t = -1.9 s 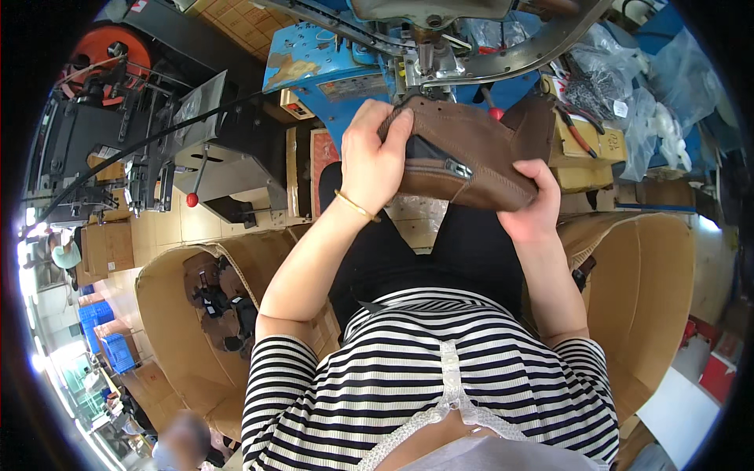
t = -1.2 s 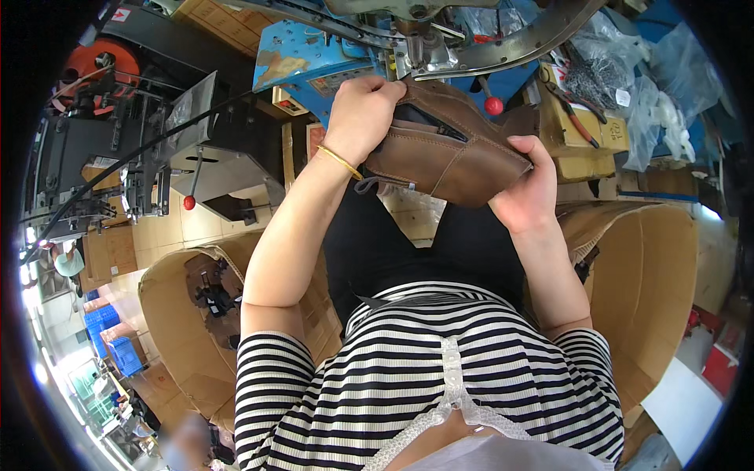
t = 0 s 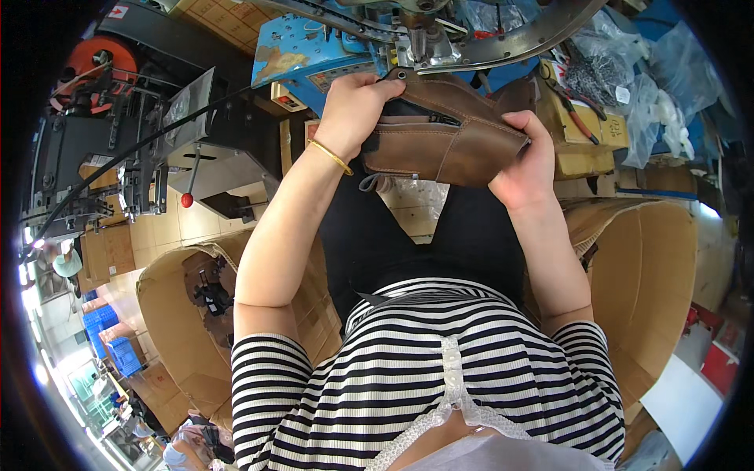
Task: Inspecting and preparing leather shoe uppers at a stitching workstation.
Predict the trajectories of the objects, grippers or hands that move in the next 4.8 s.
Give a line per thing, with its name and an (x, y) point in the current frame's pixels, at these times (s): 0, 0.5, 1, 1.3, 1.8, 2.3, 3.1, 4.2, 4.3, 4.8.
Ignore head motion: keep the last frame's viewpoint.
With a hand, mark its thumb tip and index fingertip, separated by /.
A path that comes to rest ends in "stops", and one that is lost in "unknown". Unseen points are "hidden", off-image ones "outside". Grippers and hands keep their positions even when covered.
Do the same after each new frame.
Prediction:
brown leather boot upper with zipper: (448, 132) (452, 147) (433, 129) (424, 129) (426, 130) (432, 144) (417, 129) (404, 130) (404, 129) (412, 144)
left hand: (397, 82)/(397, 94) (404, 112)/(403, 114) (394, 81)/(384, 83) (391, 87)/(383, 89) (393, 85)/(377, 89) (386, 109)/(382, 94) (401, 75)/(395, 74) (401, 75)/(396, 78) (403, 76)/(395, 79) (409, 103)/(405, 107)
right hand: (510, 115)/(481, 106) (516, 141)/(493, 129) (491, 106)/(471, 103) (481, 109)/(463, 107) (482, 111)/(461, 109) (482, 138)/(463, 130) (467, 104)/(451, 103) (441, 96)/(430, 96) (441, 97)/(430, 97) (429, 139)/(421, 123)

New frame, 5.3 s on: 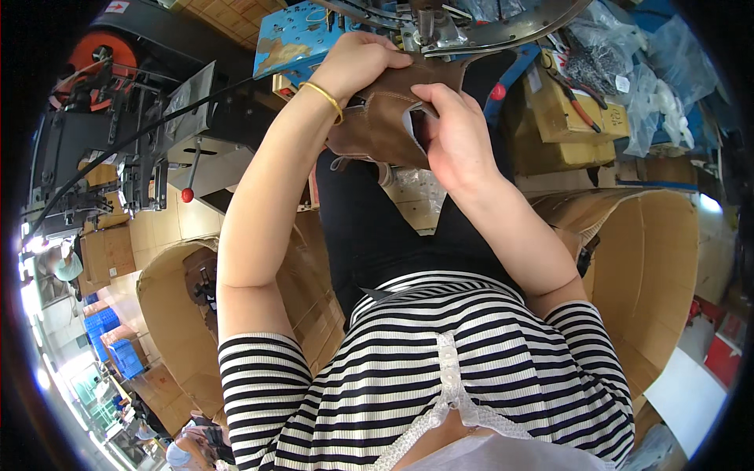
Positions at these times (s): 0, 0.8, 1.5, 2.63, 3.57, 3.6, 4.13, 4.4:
brown leather boot upper with zipper: (386, 113) (393, 171) (411, 255) (408, 255) (441, 115) (441, 111) (445, 113) (446, 116)
left hand: (407, 58)/(403, 57) (405, 106)/(392, 131) (403, 269)/(399, 260) (419, 242)/(412, 222) (386, 87)/(398, 63) (388, 81)/(400, 61) (405, 77)/(407, 67) (406, 77)/(407, 67)
right hand: (420, 85)/(412, 81) (399, 201)/(399, 176) (414, 230)/(403, 220) (451, 249)/(440, 222) (494, 89)/(476, 74) (495, 87)/(477, 72) (493, 97)/(477, 80) (492, 95)/(481, 79)

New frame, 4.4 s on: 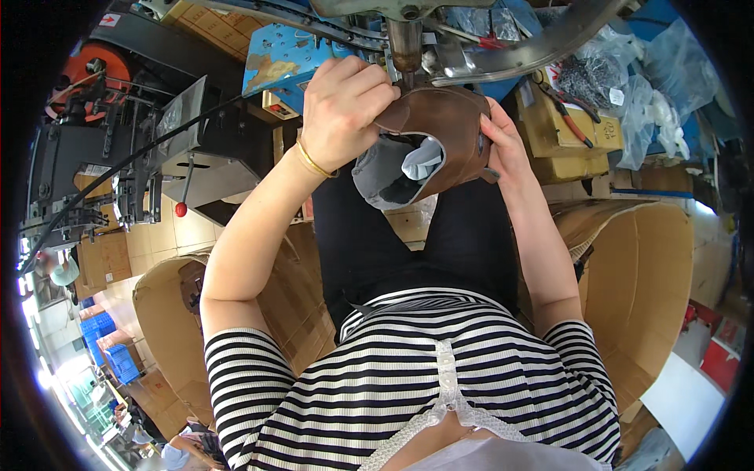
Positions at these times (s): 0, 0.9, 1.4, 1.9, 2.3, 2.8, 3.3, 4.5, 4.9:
brown leather boot upper with zipper: (431, 140) (419, 139) (407, 162) (418, 137) (414, 139) (398, 144) (403, 139) (389, 144) (390, 147)
left hand: (389, 103)/(390, 93) (369, 118)/(378, 104) (394, 144)/(384, 122) (403, 102)/(380, 82) (408, 104)/(374, 85) (402, 111)/(372, 107) (407, 107)/(377, 92) (402, 95)/(391, 93) (400, 93)/(389, 95)
right hand: (480, 116)/(468, 99) (467, 115)/(457, 100) (456, 139)/(452, 116) (464, 100)/(457, 89) (462, 102)/(457, 94) (443, 111)/(445, 96) (452, 106)/(449, 95) (437, 110)/(447, 90) (437, 110)/(446, 92)

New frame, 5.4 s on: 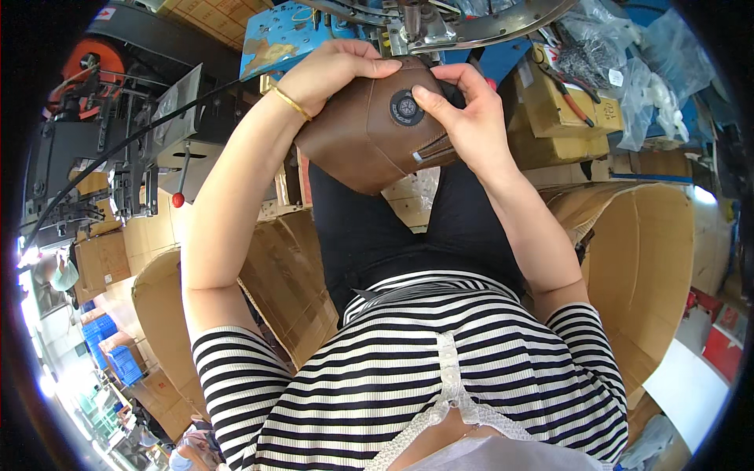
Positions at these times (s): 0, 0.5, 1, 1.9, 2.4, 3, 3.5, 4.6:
brown leather boot upper with zipper: (375, 126) (386, 129) (386, 126) (159, 266) hidden hidden hidden hidden
brown leather boot upper with zipper: hidden hidden hidden (524, 234) (524, 234) (531, 244) (527, 243) (461, 269)
left hand: (394, 70)/(386, 75) (405, 59)/(397, 67) (390, 60)/(394, 64) (131, 226)/(142, 212) (173, 282)/(161, 280) (232, 269)/(208, 250) (307, 217)/(299, 193) (425, 217)/(438, 183)
right hand: (418, 93)/(432, 77) (426, 83)/(438, 71) (427, 83)/(444, 71) (614, 226)/(618, 222) (502, 259)/(500, 260) (507, 211)/(501, 212) (535, 234)/(529, 232) (481, 244)/(471, 227)

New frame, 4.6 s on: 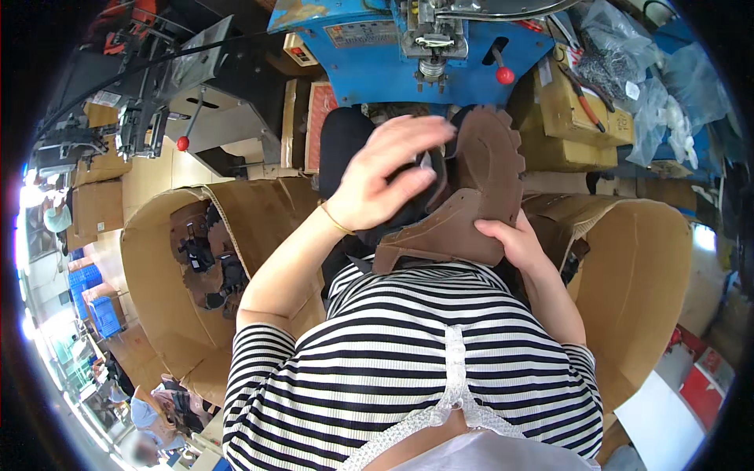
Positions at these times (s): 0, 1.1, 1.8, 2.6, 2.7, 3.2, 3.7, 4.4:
brown leather boot upper with zipper: (462, 212) (482, 112) (488, 63) (462, 73) (462, 74) (477, 58) (459, 66) (468, 61)
left hand: (428, 176)/(447, 143) (409, 138)/(412, 127) (419, 36)/(412, 41) (422, 29)/(419, 39) (421, 29)/(418, 38) (420, 33)/(416, 39) (415, 25)/(414, 32) (423, 53)/(422, 54)
right hand: (480, 220)/(472, 203) (546, 142)/(530, 134) (543, 92)/(526, 81) (542, 89)/(523, 81) (539, 88)/(522, 82) (540, 83)/(521, 75) (533, 63)/(508, 55) (529, 85)/(512, 79)

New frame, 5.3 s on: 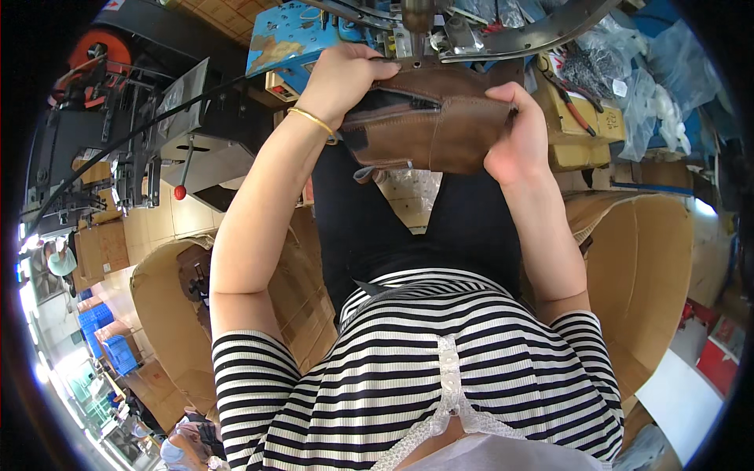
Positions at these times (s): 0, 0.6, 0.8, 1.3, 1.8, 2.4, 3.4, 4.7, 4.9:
brown leather boot upper with zipper: (426, 120) (414, 121) (416, 120) (411, 121) (402, 121) (395, 123) (379, 123) (407, 251) (377, 248)
left hand: (389, 68)/(388, 67) (390, 63)/(384, 63) (396, 62)/(383, 64) (394, 69)/(383, 70) (393, 60)/(389, 65) (389, 69)/(378, 77) (398, 61)/(391, 62) (402, 274)/(403, 256) (421, 268)/(415, 254)
right hand: (493, 91)/(475, 89) (464, 86)/(451, 87) (473, 87)/(457, 87) (471, 93)/(453, 93) (447, 97)/(441, 94) (440, 98)/(431, 99) (404, 92)/(396, 94) (408, 237)/(410, 228) (443, 235)/(423, 232)

